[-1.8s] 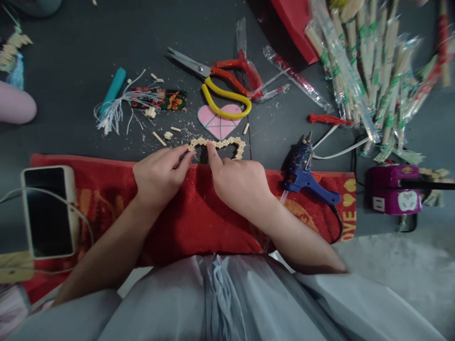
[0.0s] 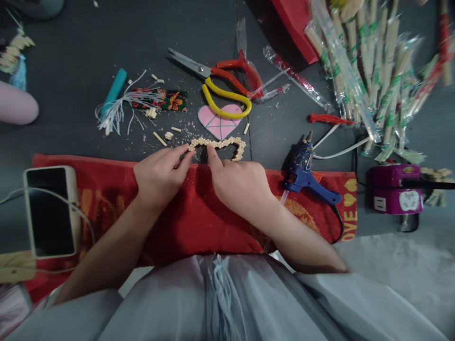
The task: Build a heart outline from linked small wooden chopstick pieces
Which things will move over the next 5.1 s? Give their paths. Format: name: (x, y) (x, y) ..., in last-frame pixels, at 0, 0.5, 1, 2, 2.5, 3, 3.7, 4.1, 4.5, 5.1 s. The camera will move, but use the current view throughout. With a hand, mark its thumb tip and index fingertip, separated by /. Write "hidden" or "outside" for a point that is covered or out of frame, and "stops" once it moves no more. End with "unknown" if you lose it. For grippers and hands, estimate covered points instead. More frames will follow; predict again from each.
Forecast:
right hand: (222, 168)/(208, 145) (228, 167)/(215, 148) (237, 167)/(224, 148) (229, 167)/(211, 143) (221, 165)/(201, 143) (219, 164)/(198, 144) (252, 176)/(239, 147) (255, 175)/(242, 146) (256, 176)/(242, 147) (254, 172)/(246, 147)

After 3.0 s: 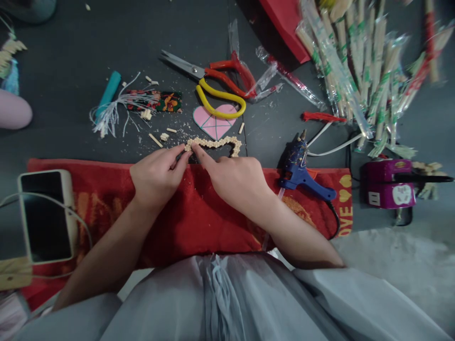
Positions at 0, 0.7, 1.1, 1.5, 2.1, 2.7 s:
left hand: (187, 152)/(186, 147) (187, 152)/(185, 148) (188, 152)/(185, 148) (189, 151)/(186, 150) (188, 151)/(185, 147) (187, 163)/(187, 155)
right hand: (215, 164)/(194, 145) (248, 175)/(235, 147) (251, 174)/(238, 146) (252, 175)/(238, 146) (249, 171)/(241, 147) (303, 175)/(300, 168)

